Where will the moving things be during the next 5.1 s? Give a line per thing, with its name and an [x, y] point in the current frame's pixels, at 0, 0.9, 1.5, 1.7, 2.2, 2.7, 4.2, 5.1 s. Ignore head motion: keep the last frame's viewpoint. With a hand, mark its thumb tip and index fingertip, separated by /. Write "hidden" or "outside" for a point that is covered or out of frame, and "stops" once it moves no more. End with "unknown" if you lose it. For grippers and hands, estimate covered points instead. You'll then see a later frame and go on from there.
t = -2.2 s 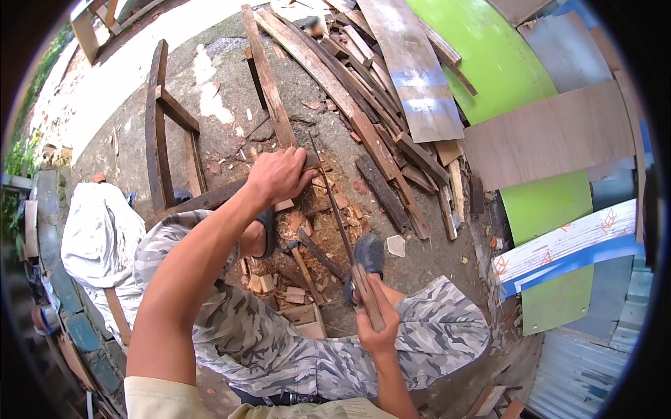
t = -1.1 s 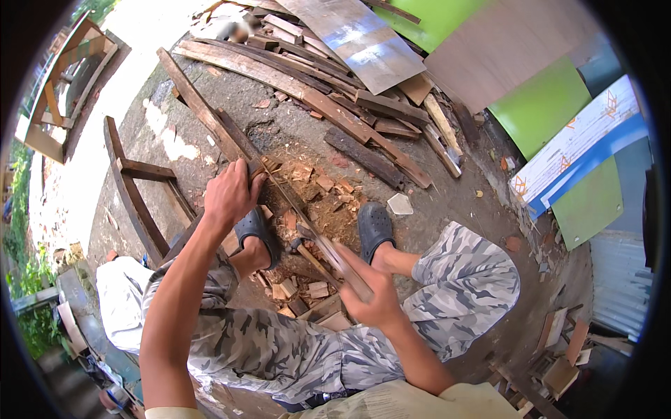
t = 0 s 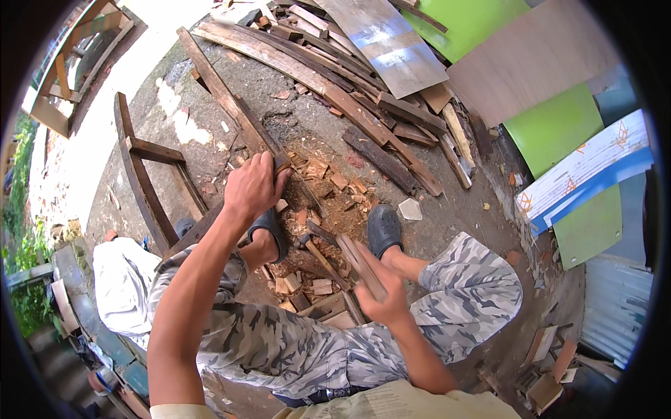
hand saw with wooden handle: [321, 215] [332, 224] [338, 231] [310, 185] [335, 214] [331, 226] [327, 218] [290, 151]
short dark wooden plank: [215, 217] [216, 218] [216, 215] [218, 217] [222, 212] [220, 213] [218, 213] [223, 204]
right hand: [358, 275]/[355, 234] [370, 290]/[365, 253] [372, 295]/[370, 260] [345, 241]/[342, 204] [364, 273]/[360, 237] [364, 287]/[361, 247] [363, 291]/[363, 253] [317, 212]/[319, 175]

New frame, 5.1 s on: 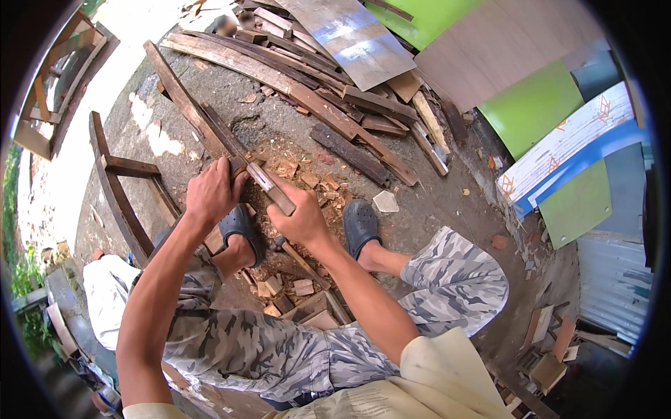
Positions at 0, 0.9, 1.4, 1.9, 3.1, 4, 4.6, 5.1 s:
hand saw with wooden handle: [245, 157] [284, 221] [293, 234] [289, 227] [290, 231] [266, 199] [257, 184] [244, 160]
right hand: [278, 215]/[277, 178] [329, 293]/[326, 252] [348, 312]/[343, 274] [341, 307]/[338, 269] [344, 304]/[337, 269] [312, 272]/[310, 233] [303, 256]/[301, 218] [276, 220]/[277, 185]

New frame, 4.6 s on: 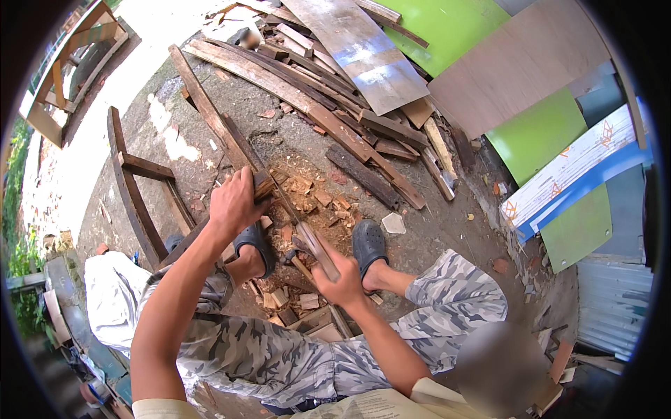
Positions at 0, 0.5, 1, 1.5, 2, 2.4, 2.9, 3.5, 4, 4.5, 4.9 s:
hand saw with wooden handle: [282, 197] [272, 172] [275, 168] [279, 179] [298, 220] [313, 246] [293, 213] [291, 211] [278, 176] [332, 209] [312, 209]
short dark wooden plank: [210, 224] [218, 216] [224, 211] [216, 221] [214, 226] [208, 233] [213, 229] [213, 227] [209, 227] [221, 217] [213, 216]
left hand: [267, 199]/[246, 181] [266, 198]/[246, 182] [268, 198]/[247, 183] [270, 199]/[250, 183] [273, 206]/[253, 188] [270, 206]/[252, 187] [269, 205]/[252, 185] [270, 204]/[252, 188] [272, 202]/[251, 186] [265, 200]/[247, 166] [254, 178]/[237, 159]
right hand: [320, 269]/[321, 234] [297, 233]/[301, 200] [302, 234]/[302, 200] [311, 244]/[312, 210] [330, 283]/[332, 249] [357, 322]/[357, 289] [331, 281]/[332, 248] [325, 282]/[329, 245] [317, 232]/[318, 218] [350, 256]/[357, 236] [333, 263]/[342, 233]

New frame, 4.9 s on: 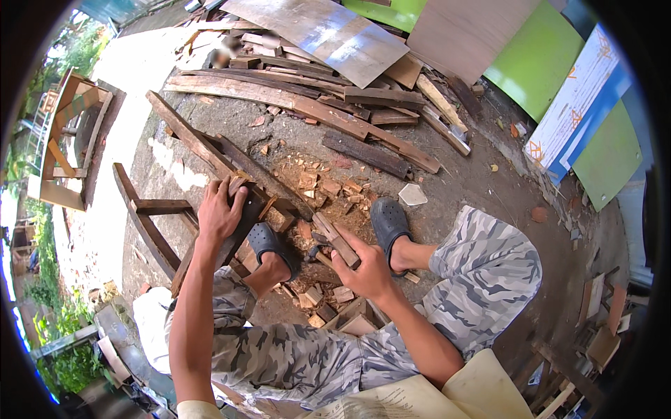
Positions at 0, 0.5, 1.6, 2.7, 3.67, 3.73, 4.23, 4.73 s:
hand saw with wooden handle: [299, 204] [290, 240] [280, 219] [338, 238] [324, 242] [324, 242] [304, 233] [313, 226]
short dark wooden plank: [218, 236] [199, 246] [206, 241] [203, 233] [200, 236] [201, 238] [197, 242] [193, 240]
left hand: [245, 190]/[226, 177] [252, 182]/[232, 187] [242, 180]/[229, 185] [258, 155]/[250, 159] [235, 158]/[227, 178] [237, 168]/[222, 188] [231, 222]/[206, 217] [197, 201]/[206, 223]
right hand: [334, 254]/[338, 221] [327, 304]/[331, 267] [307, 271]/[313, 240] [359, 281]/[367, 255] [346, 284]/[354, 261] [346, 283]/[354, 260] [331, 272]/[335, 249] [344, 261]/[347, 243]

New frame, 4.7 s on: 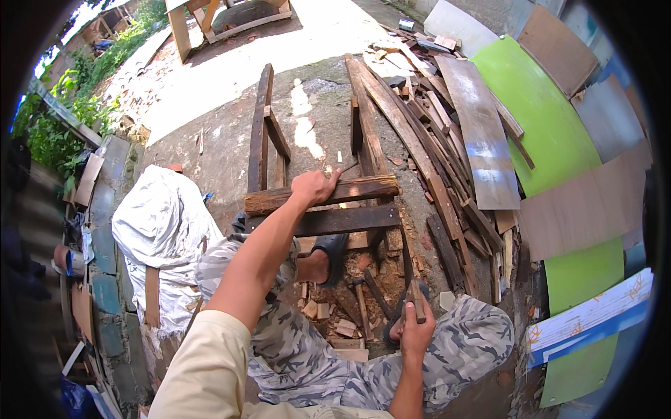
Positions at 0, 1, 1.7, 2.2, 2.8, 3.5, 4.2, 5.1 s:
hand saw with wooden handle: [408, 267] [390, 267] [390, 273] [385, 271] [387, 281] [385, 280] [386, 281] [407, 283]
left hand: [341, 171]/[319, 189] [340, 178]/[319, 190] [324, 206]/[319, 182] [321, 211]/[311, 173] [349, 80]/[331, 59] [353, 205]/[330, 190] [352, 154]/[332, 133] [334, 159]/[323, 165]
right hand: [410, 305]/[415, 295] [385, 296]/[398, 289] [374, 295]/[389, 282] [366, 297]/[382, 283] [377, 305]/[394, 291] [378, 305]/[394, 294] [379, 307]/[396, 297] [405, 305]/[415, 297]

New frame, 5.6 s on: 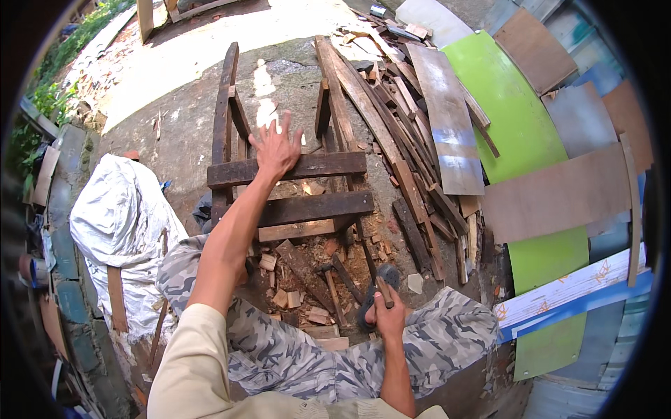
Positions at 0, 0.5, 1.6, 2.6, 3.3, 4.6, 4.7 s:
hand saw with wooden handle: [373, 267] [372, 267] [363, 278] [369, 279] [385, 274] hidden hidden
short dark wooden plank: [286, 168] [302, 165] [297, 173] [290, 197] [288, 160] [294, 165] [293, 165]
left hand: [298, 131]/[285, 115] [331, 75]/[316, 49] [325, 178]/[308, 156] [330, 194]/[311, 173] [296, 159]/[278, 147] [229, 170]/[221, 177] [227, 171]/[219, 182]
right hand: [377, 296]/[385, 289] [372, 294]/[384, 286] [356, 295]/[371, 286] [369, 301]/[380, 289] [401, 280]/[410, 275] [386, 167]/[387, 159] [382, 161]/[385, 158]

